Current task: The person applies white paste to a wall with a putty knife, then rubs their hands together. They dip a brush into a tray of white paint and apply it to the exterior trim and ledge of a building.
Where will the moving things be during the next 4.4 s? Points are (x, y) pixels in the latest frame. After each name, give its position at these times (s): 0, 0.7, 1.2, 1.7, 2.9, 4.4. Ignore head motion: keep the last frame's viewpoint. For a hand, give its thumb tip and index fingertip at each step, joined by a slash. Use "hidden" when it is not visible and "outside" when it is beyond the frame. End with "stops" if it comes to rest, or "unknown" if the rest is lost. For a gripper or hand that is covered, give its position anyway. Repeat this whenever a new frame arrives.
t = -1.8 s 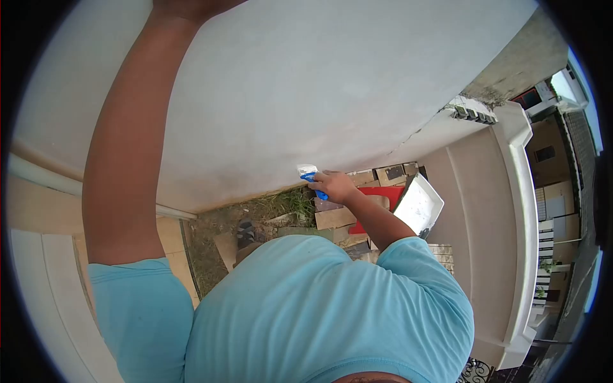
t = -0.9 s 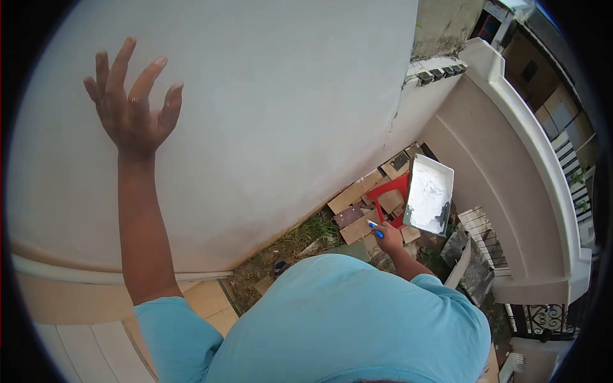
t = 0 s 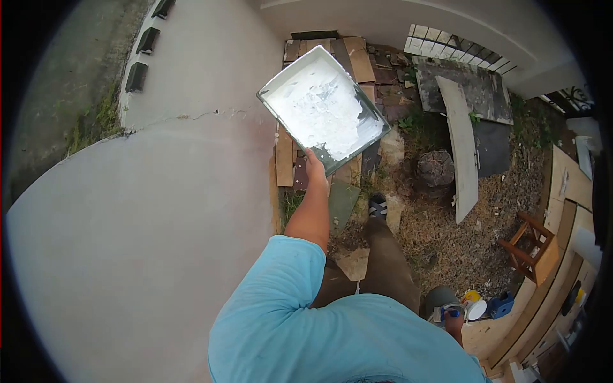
blue-handled paintbrush: (446, 313) (434, 342) (398, 374) outside (533, 350) (539, 352)
green paint tray coated in white paint: (323, 108) (343, 196) (421, 260) (544, 302) (540, 321) (554, 345)
left hand: (306, 147)/(314, 152) (283, 239)/(283, 225) (368, 303)/(367, 277) (554, 333)/(546, 318) (554, 297)/(545, 292) (556, 336)/(549, 332)
right hand: (445, 312)/(448, 310) (428, 334)/(431, 332) (397, 371)/(397, 370) outside (529, 354)/(525, 349) (553, 213)/(548, 206)

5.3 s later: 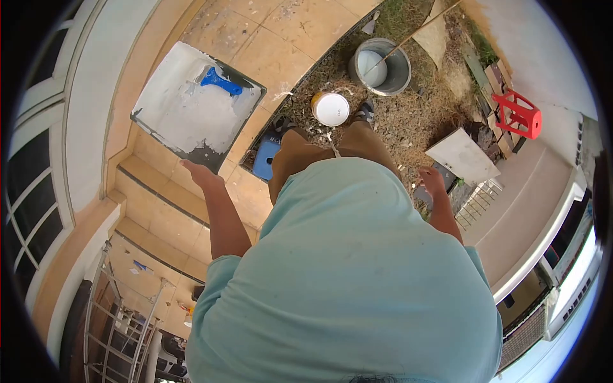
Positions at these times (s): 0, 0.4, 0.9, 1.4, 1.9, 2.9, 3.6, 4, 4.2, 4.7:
blue-handled paintbrush: (214, 79) (220, 82) (232, 83) (238, 78) stops
green paint tray coated in white paint: (197, 105) (201, 105) (218, 99) (223, 91) (222, 85) stops
left hand: (180, 162)/(197, 161) (182, 158)/(198, 166) (204, 138)/(219, 143) (211, 125)/(226, 128) (233, 170)/(234, 170) (77, 225)/(143, 59) unknown
right hand: (419, 170)/(419, 170) (383, 143)/(385, 140) (393, 179)/(394, 178) (384, 189)/(384, 189) (393, 218)/(394, 217) (152, 311)/(76, 209) unknown

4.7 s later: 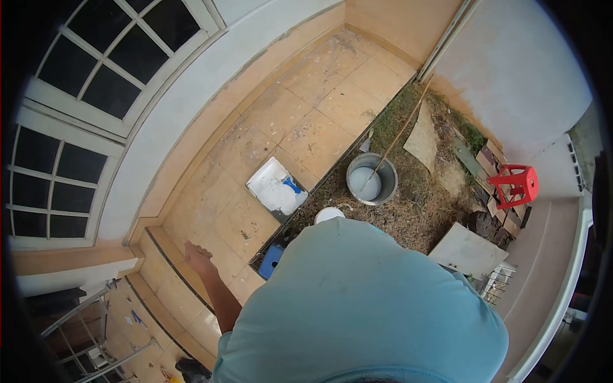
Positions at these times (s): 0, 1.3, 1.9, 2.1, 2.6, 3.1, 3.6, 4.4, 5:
left hand: (183, 240)/(195, 251) (220, 221)/(211, 215) (134, 217)/(133, 227) (135, 190)/(138, 203) (72, 113)/(91, 102) (51, 187)/(66, 176) (113, 42)/(139, 35) outside outside
right hand: (416, 262)/(420, 265) (362, 172)/(363, 166) (392, 224)/(395, 226) (366, 241)/(370, 242) outside (130, 26)/(136, 32) outside unknown

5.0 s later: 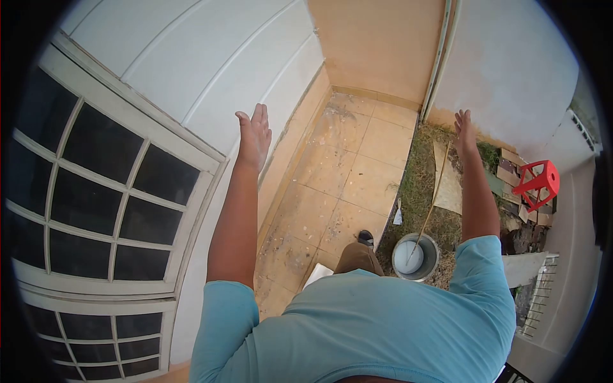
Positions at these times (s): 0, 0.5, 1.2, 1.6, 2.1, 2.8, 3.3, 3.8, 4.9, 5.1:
left hand: (234, 111)/(261, 106) (206, 98)/(223, 100) (318, 29)/(338, 39) unknown

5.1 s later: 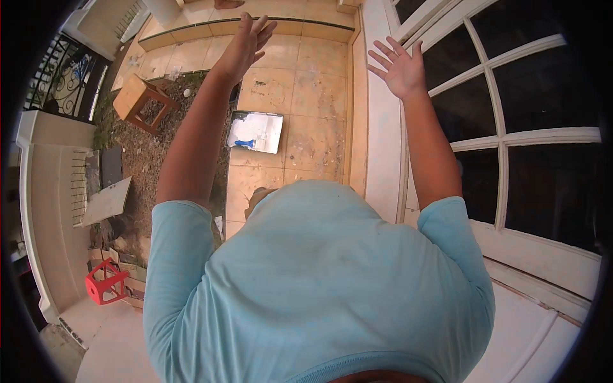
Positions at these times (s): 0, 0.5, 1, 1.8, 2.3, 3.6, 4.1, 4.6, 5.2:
left hand: (244, 17)/(266, 18) (189, 36)/(210, 35) outside outside outside outside outside outside unknown
right hand: (420, 41)/(387, 40) (363, 2)/(335, 12) (416, 33)/(389, 33) (375, 14)/(359, 23) (373, 0)/(360, 9) outside outside outside outside

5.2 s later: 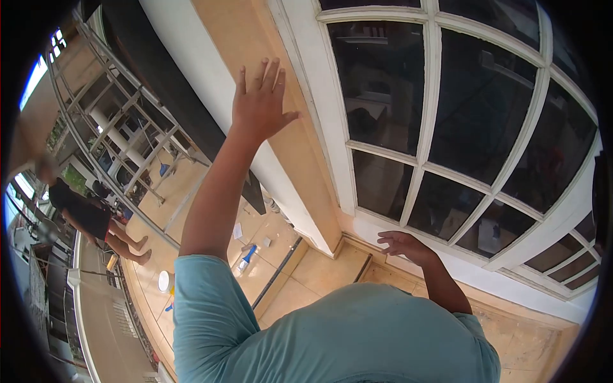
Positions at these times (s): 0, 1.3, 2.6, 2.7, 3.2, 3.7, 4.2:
blue-handled paintbrush: outside outside outside outside outside (439, 373) (409, 348)
green paint tray coated in white paint: (434, 381) (434, 381) (434, 381) (434, 381) (434, 381) (432, 365) (397, 339)
left hand: (300, 111)/(282, 71) (324, 241)/(323, 216) (428, 381)/(429, 375) (427, 381)/(426, 375) (408, 367)/(406, 365) (401, 366)/(401, 364) (372, 355)/(372, 352)
right hand: (388, 240)/(381, 236) (451, 365)/(448, 366) outside outside outside (404, 377)/(404, 379) (371, 356)/(373, 359)

